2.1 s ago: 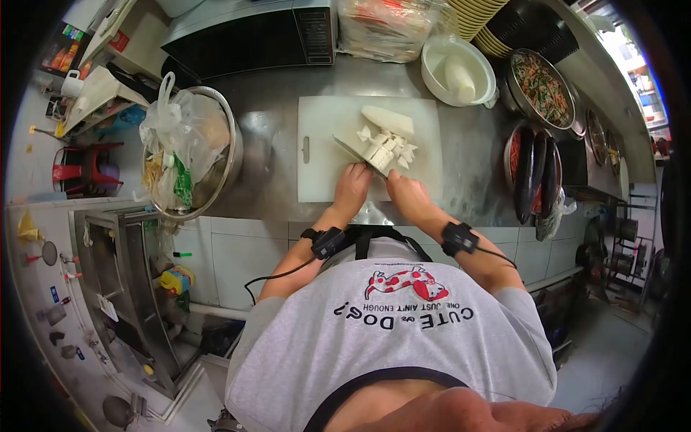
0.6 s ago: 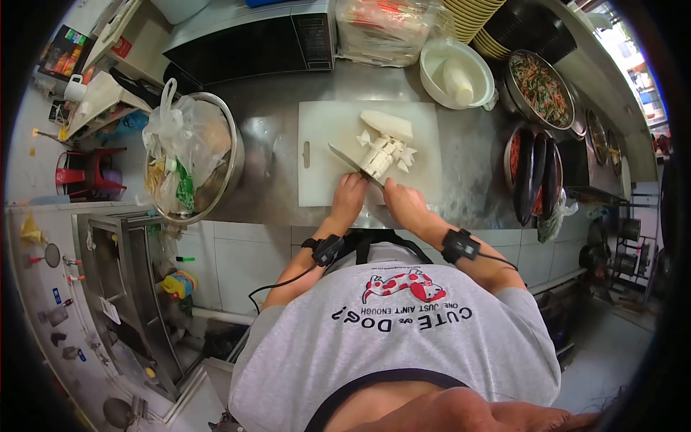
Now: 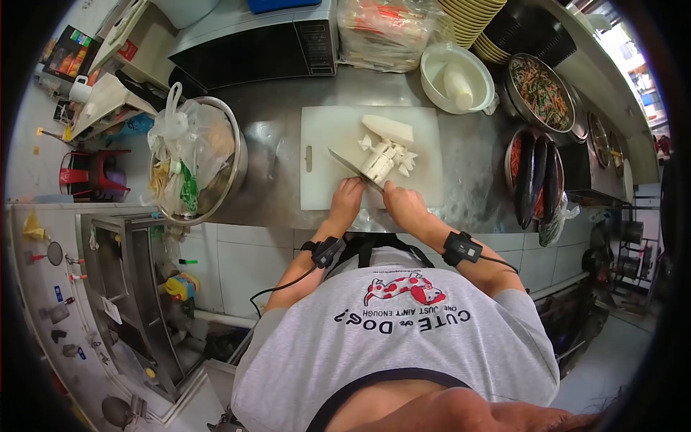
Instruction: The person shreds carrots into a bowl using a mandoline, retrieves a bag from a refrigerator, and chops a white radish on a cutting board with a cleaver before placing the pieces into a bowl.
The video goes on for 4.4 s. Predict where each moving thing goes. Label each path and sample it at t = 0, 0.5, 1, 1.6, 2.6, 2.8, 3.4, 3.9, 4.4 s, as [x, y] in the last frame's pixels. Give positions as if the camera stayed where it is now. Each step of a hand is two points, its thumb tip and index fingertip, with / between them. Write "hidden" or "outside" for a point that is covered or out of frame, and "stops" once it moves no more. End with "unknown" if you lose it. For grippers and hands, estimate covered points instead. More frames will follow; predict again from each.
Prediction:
steel cleaver: [358, 172] [360, 171] [360, 171] [441, 159] [354, 175] [372, 165] [362, 183] [370, 159] [399, 145]
peeled white radish half: [389, 129] [389, 129] [389, 129] [393, 131] [296, 152] [307, 178] [306, 188] [314, 195] [358, 185]
pile of chopped white radish: [388, 159] [388, 159] [388, 159] [388, 159] [388, 159] [393, 150] [404, 140] [404, 140] [410, 133]
left hand: [360, 191]/[364, 184] [360, 190]/[364, 185] [368, 196]/[366, 185] [388, 150]/[387, 117] [293, 136]/[298, 139] [297, 164]/[303, 164] [295, 176]/[304, 173] [304, 183]/[313, 178] [364, 175]/[357, 162]
right hand: [389, 196]/[392, 194] [389, 196]/[393, 194] [387, 193]/[393, 192] [444, 174]/[447, 181] [375, 194]/[383, 194] [394, 183]/[400, 183] [390, 201]/[398, 201] [394, 180]/[399, 180] [418, 165]/[425, 167]

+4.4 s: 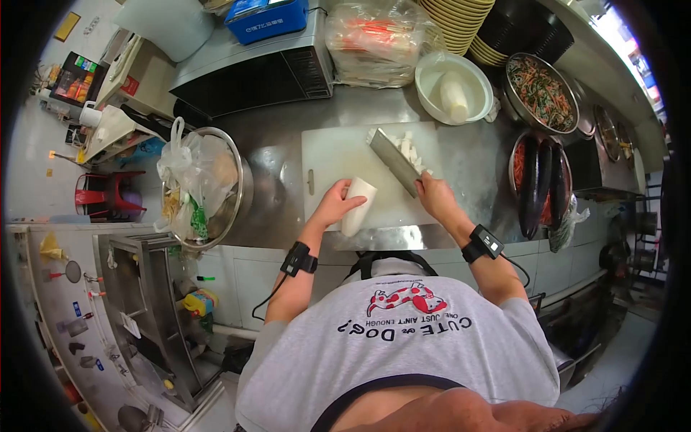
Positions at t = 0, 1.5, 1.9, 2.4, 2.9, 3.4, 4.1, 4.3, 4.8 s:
steel cleaver: [396, 164] [376, 180] [369, 174] [374, 185] [394, 157] [391, 178] [366, 183] [370, 180] [371, 180]
peeled white radish half: [357, 206] [370, 190] [369, 188] [370, 181] [378, 190] [351, 200] [364, 196] stops
left hand: [362, 197]/[357, 184] [369, 197]/[370, 183] [369, 201]/[369, 192] [368, 198]/[369, 193] [370, 198]/[380, 179] [356, 212]/[345, 193] [372, 202]/[356, 181] stops
right hand: [416, 183]/[424, 184] [410, 201]/[413, 198] [401, 196]/[409, 195] [407, 207]/[412, 205] [418, 185]/[427, 185] [413, 199]/[421, 199] [394, 214]/[395, 209] [398, 207]/[399, 202] [398, 205]/[397, 199]

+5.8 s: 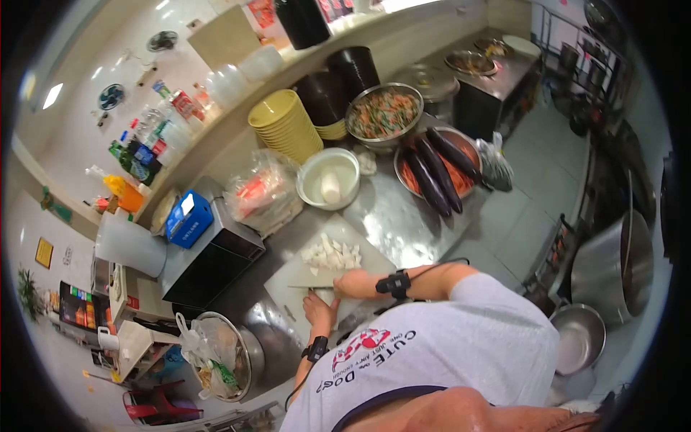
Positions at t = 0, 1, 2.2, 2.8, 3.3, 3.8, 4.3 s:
steel cleaver: [313, 287] [316, 285] [332, 285] [318, 284] stops
left hand: [336, 300]/[313, 293] [325, 299]/[318, 292] [310, 255]/[308, 250] [334, 301]/[316, 287] [333, 301]/[319, 289] [333, 306]/[312, 297] [330, 302]/[318, 291]

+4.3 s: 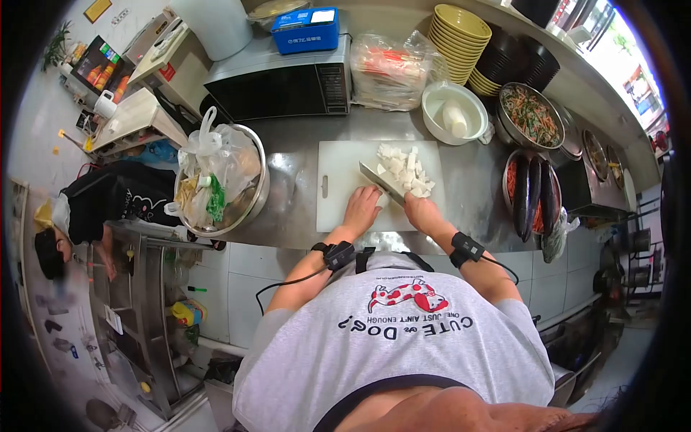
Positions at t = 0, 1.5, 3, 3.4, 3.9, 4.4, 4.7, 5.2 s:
steel cleaver: [383, 185] [380, 184] [376, 186] [375, 185] [369, 181] [371, 185] stops
right hand: [405, 205]/[411, 204] [405, 207]/[409, 205] [400, 208]/[404, 208] [399, 208]/[402, 207] [398, 210]/[399, 207] [398, 211]/[400, 209] [398, 213]/[400, 209] [395, 216]/[398, 214]

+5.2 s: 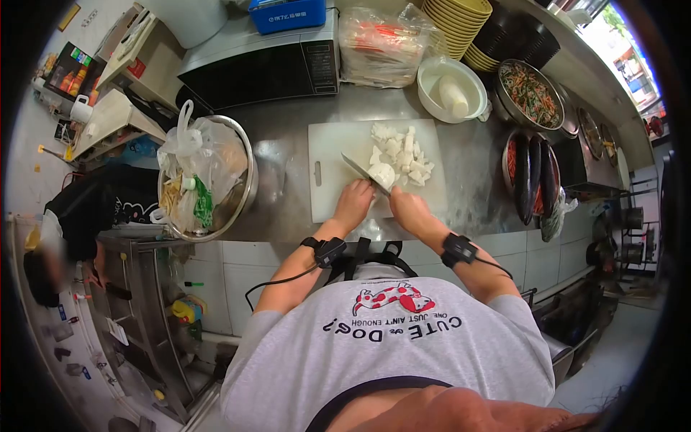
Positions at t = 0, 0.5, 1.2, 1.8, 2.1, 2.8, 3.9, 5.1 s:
steel cleaver: [366, 175] [365, 177] [366, 178] [383, 165] [398, 169] [379, 179] [365, 182] [367, 187]
peeled white radish half: [374, 190] [374, 195] [373, 195] [361, 200] [361, 200] [369, 199] stops
left hand: [372, 200]/[374, 190] [369, 201]/[372, 192] [370, 199]/[372, 189] [347, 178]/[344, 173] [366, 162]/[365, 157] [366, 204]/[371, 194] [369, 203]/[370, 195] [366, 208]/[368, 199]
right hand: [396, 204]/[399, 201] [393, 203]/[399, 202] [391, 200]/[398, 200] [402, 192]/[405, 191] [411, 198]/[416, 198] [404, 205]/[406, 201] [395, 208]/[397, 205] [397, 211]/[401, 207]

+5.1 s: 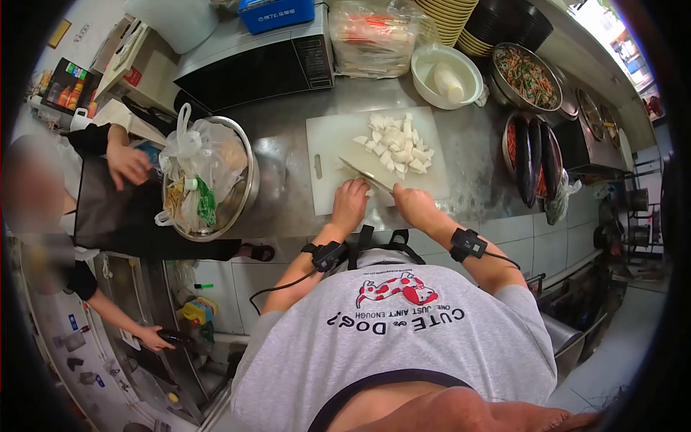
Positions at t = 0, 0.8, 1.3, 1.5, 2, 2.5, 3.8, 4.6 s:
steel cleaver: [367, 177] [358, 174] [360, 178] [361, 179] [384, 164] [377, 163] [370, 171] [370, 174]
left hand: [367, 198]/[369, 188] [365, 198]/[367, 190] [364, 199]/[365, 193] [364, 200]/[364, 191] [380, 191]/[380, 179] [379, 186]/[380, 179] [374, 189]/[375, 186] [373, 192]/[373, 188]
right hand: [398, 199]/[402, 195] [390, 200]/[394, 199] [388, 201]/[393, 199] [389, 203]/[393, 201] [411, 186]/[411, 181] [409, 191]/[409, 188] [405, 198]/[406, 192] [402, 197]/[405, 194]

